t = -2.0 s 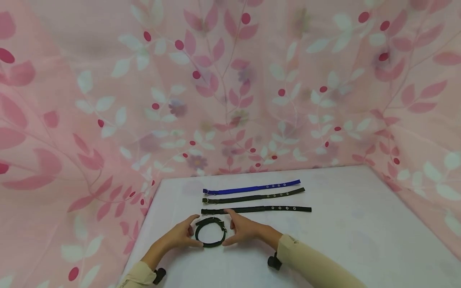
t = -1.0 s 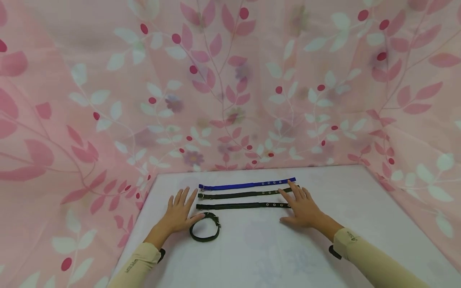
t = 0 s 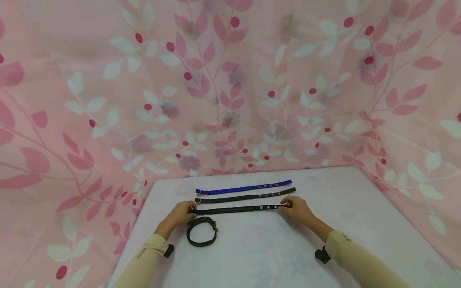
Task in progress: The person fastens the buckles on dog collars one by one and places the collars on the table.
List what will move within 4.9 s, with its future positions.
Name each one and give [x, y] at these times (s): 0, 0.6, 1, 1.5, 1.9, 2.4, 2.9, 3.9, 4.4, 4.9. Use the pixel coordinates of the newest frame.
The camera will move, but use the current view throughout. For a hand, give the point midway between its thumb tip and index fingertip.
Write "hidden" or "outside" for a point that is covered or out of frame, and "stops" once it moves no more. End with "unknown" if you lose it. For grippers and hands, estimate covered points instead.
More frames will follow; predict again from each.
black dog collar with metal buckle: [242, 209] [241, 204] [244, 223] [241, 228] [240, 230] [240, 233] [241, 240] [240, 240] [241, 243] [239, 248]
left hand: [193, 215] [193, 203] [199, 200] [201, 202] [200, 198] [204, 201] [210, 205] [219, 205] [226, 208] [231, 213]
right hand: [279, 209] [279, 192] [283, 194] [272, 205] [274, 202] [264, 205] [263, 208] [252, 214] [248, 215] [242, 221]

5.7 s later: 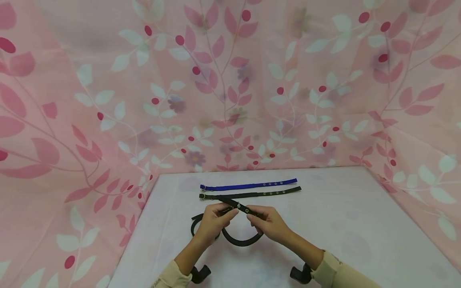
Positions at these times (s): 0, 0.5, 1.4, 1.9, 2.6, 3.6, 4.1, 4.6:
black dog collar with metal buckle: [243, 243] [244, 250] [243, 247] [238, 245] [235, 248] [231, 246] [228, 245] [226, 239]
left hand: [237, 211] [242, 216] [240, 217] [246, 223] [241, 214] [236, 213] [234, 213] [229, 208]
right hand: [243, 216] [244, 215] [240, 214] [243, 208] [251, 199] [249, 194] [251, 195] [249, 203]

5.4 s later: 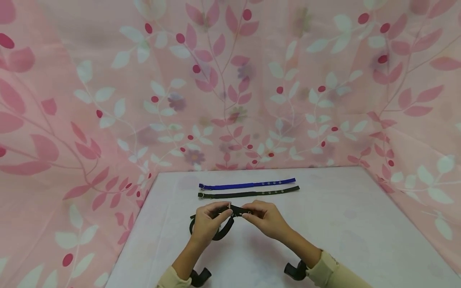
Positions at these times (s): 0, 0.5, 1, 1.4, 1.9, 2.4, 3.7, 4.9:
black dog collar with metal buckle: [220, 235] [221, 236] [221, 239] [223, 241] [224, 243] [228, 249] [233, 252] [229, 248]
left hand: [230, 208] [232, 211] [234, 213] [232, 213] [231, 210] [236, 213] [240, 216] [239, 224]

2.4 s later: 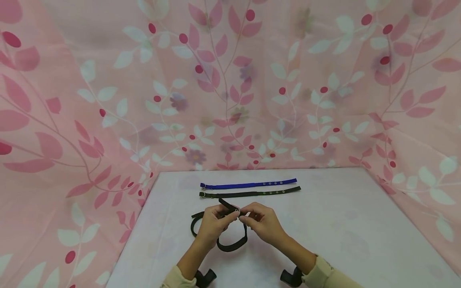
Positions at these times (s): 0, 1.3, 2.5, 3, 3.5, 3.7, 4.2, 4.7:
black dog collar with metal buckle: [230, 248] [235, 251] [231, 248] [231, 242] [233, 245] [233, 246] [230, 238] [230, 236]
left hand: [237, 213] [241, 216] [240, 224] [237, 218] [240, 221] [242, 222] [235, 215] [232, 210]
right hand: [238, 217] [239, 218] [245, 220] [248, 210] [245, 209] [248, 204] [249, 202] [251, 197]

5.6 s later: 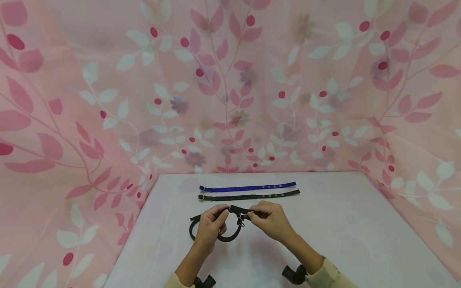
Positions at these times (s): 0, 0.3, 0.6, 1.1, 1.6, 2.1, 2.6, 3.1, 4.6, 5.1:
black dog collar with metal buckle: [226, 239] [226, 241] [226, 241] [228, 250] [226, 245] stops
left hand: [229, 211] [231, 215] [230, 215] [242, 231] [235, 220] [236, 225] [234, 224] [234, 225] [227, 215] [227, 216]
right hand: [247, 215] [246, 220] [247, 219] [249, 219] [249, 218] [248, 226] [246, 226] [243, 226] [243, 212] [243, 213]

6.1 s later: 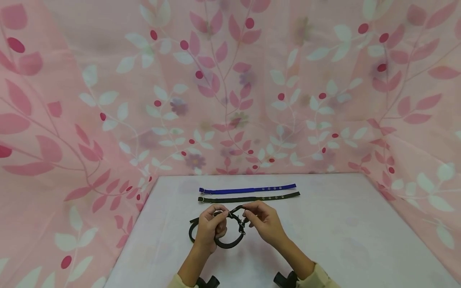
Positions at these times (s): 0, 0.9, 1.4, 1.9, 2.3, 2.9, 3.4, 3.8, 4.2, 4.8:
black dog collar with metal buckle: [227, 246] [229, 246] [232, 240] [238, 241] stops
left hand: [225, 213] [227, 215] [226, 211] [229, 227] [231, 227] [231, 230] [230, 229] [228, 228] [213, 203] [198, 202]
right hand: [242, 211] [233, 219] [241, 215] [245, 216] [243, 227] [242, 228] [244, 229] [247, 226] [257, 215] [276, 205]

